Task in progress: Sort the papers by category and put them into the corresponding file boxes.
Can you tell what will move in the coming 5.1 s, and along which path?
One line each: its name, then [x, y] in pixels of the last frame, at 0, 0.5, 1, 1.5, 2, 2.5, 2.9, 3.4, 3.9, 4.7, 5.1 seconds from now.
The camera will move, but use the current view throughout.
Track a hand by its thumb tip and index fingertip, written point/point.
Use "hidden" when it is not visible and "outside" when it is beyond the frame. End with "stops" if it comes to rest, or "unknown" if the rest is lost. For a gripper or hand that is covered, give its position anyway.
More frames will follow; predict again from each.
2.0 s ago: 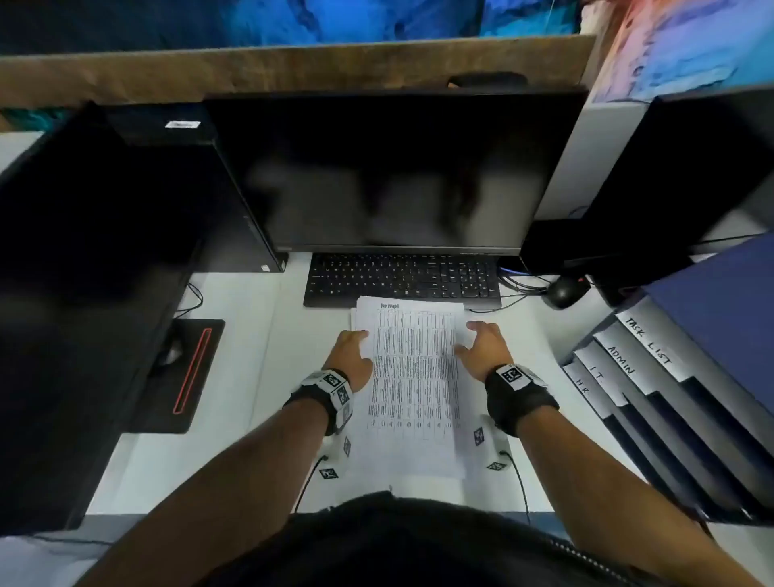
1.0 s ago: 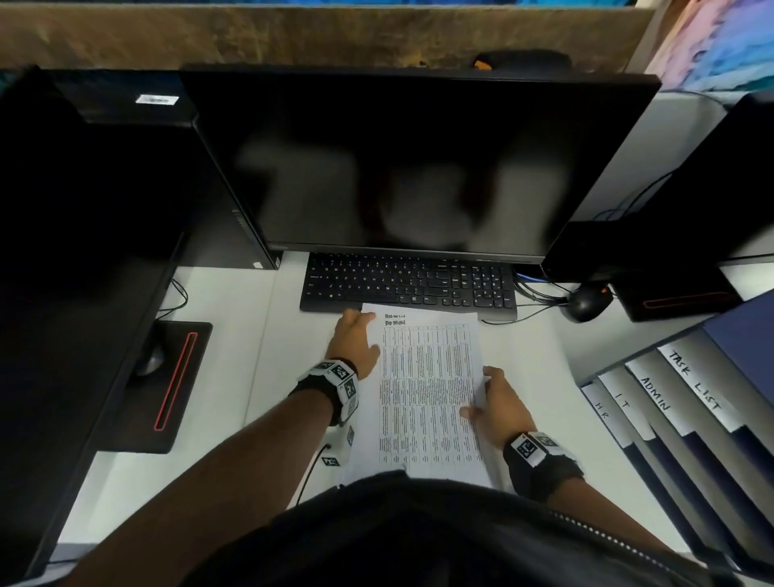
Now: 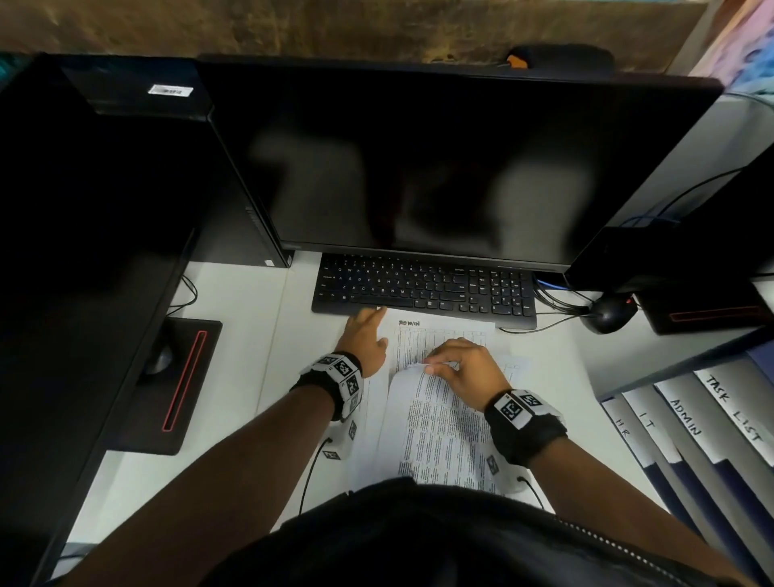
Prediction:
left hand: [384, 338]/[383, 311] [405, 353]/[410, 351] [377, 339]/[374, 321] [396, 356]/[401, 355] [381, 344]/[382, 319] [386, 347]/[391, 348] [380, 322]/[380, 297] [391, 347]/[400, 347] [381, 339]/[384, 320] [379, 330]/[385, 320] [384, 342]/[382, 334]

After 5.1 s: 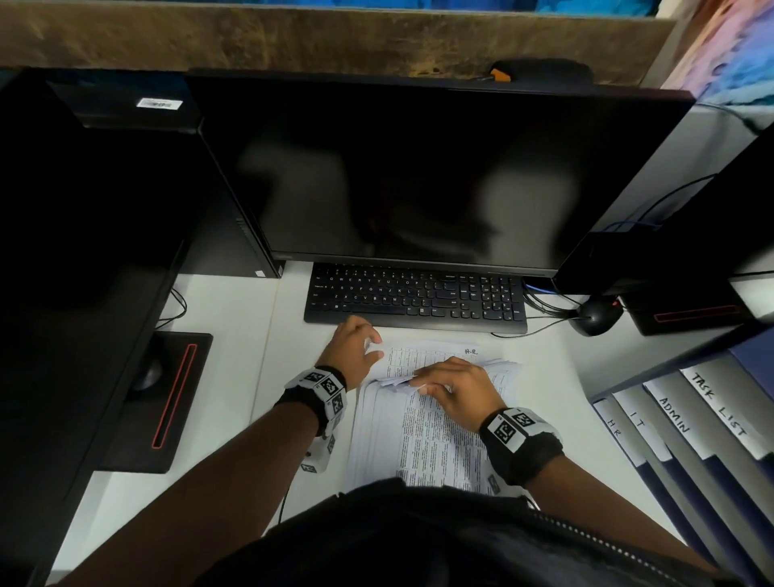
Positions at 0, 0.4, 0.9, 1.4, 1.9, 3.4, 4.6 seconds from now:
left hand: [377, 350]/[376, 342] [390, 363]/[392, 366] [375, 358]/[377, 342] [378, 360]/[377, 339] [370, 369]/[399, 368] [370, 367]/[391, 368] [369, 366]/[388, 367]

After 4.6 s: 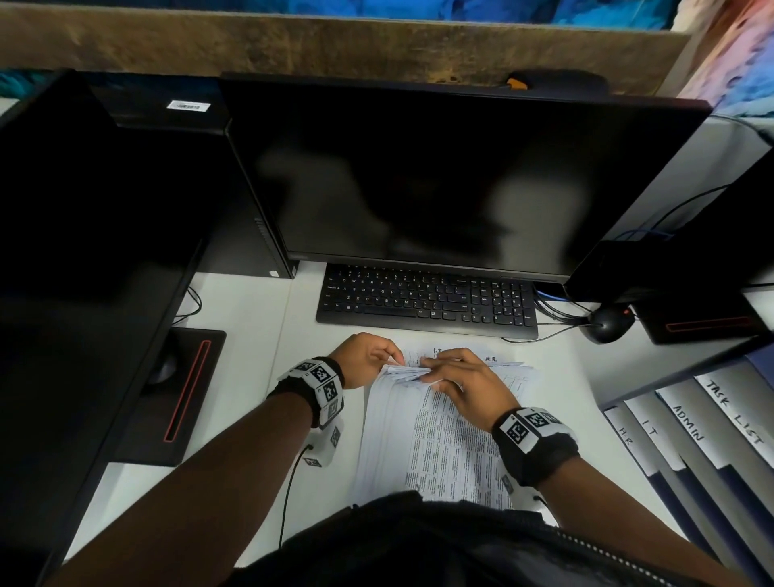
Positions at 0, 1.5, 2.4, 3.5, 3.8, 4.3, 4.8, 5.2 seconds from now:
left hand: [380, 366]/[400, 367] [382, 362]/[395, 358] [382, 357]/[381, 337] [379, 357]/[383, 341] [393, 352]/[392, 352] [404, 353]/[406, 354] [383, 353]/[384, 337] [393, 357]/[395, 351]

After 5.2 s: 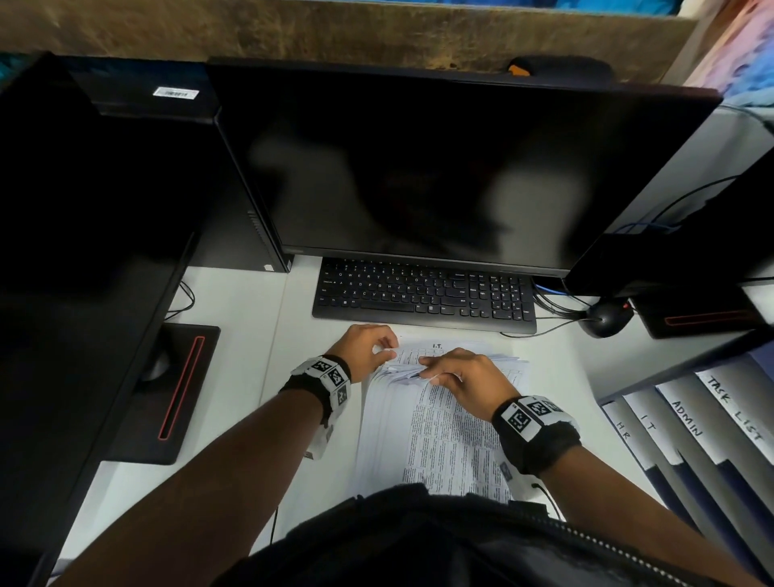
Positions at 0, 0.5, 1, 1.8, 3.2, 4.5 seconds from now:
left hand: [391, 353]/[393, 347] [383, 359]/[393, 356] [375, 336]/[382, 329] [383, 355]/[396, 353] [384, 365]/[397, 360] [381, 365]/[387, 365]

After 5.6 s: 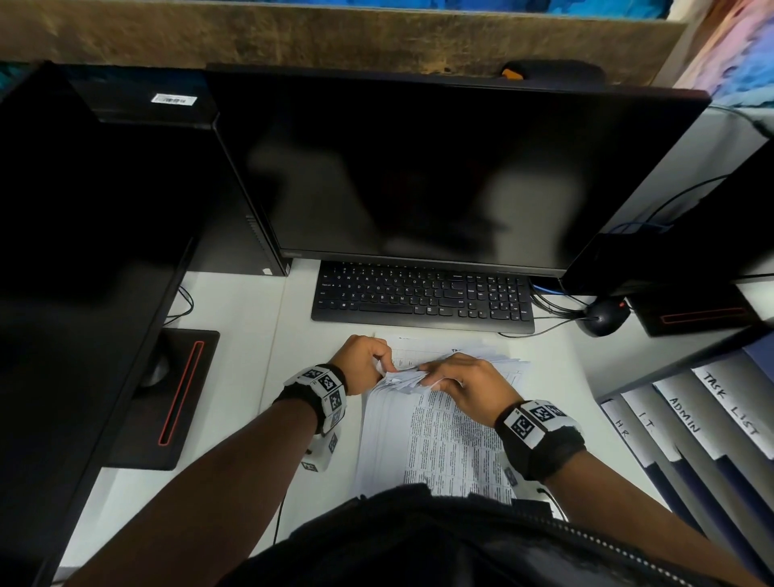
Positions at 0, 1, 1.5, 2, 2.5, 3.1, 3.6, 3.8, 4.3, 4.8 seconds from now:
stack of printed papers: [435, 427] [439, 433] [442, 448] [486, 462] [508, 451] [512, 437] [456, 444] [451, 440] [442, 437] [444, 432]
printed sheets headed ADMIN: [423, 353] [395, 298] [351, 284] [409, 414] [432, 435] [452, 454] [455, 456] [452, 455] hidden hidden
left hand: [377, 375]/[389, 376] [336, 239]/[328, 232] [239, 189]/[215, 187] [362, 329]/[358, 325] [388, 350]/[392, 347] [394, 369]/[394, 353] [397, 382]/[404, 360] [402, 368]/[398, 350] [374, 350]/[374, 336] [382, 354]/[380, 323]
right hand: [436, 384]/[422, 384] [434, 376]/[419, 374] [436, 356]/[430, 364] [435, 350]/[433, 357] [426, 350]/[422, 349] [398, 339]/[410, 353] [421, 369]/[412, 363] [417, 365]/[414, 362] [420, 369]/[412, 368] [421, 385]/[411, 379]

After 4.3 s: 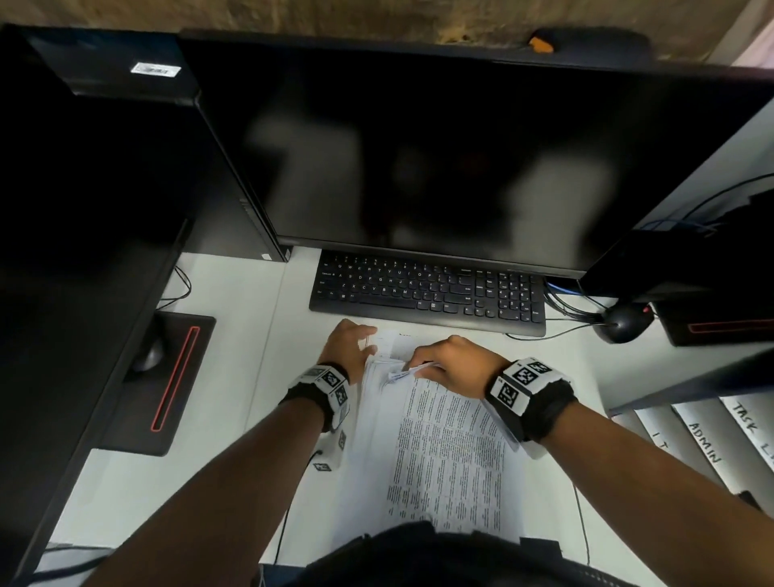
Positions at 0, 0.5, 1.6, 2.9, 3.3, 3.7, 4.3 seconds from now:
left hand: [372, 345]/[373, 330] [380, 350]/[380, 317] [390, 325]/[396, 318] [384, 346]/[384, 341] [375, 355]/[375, 355] [367, 370]/[375, 367] [371, 364]/[382, 363]
right hand: [416, 372]/[408, 370] [415, 391]/[405, 383] stops

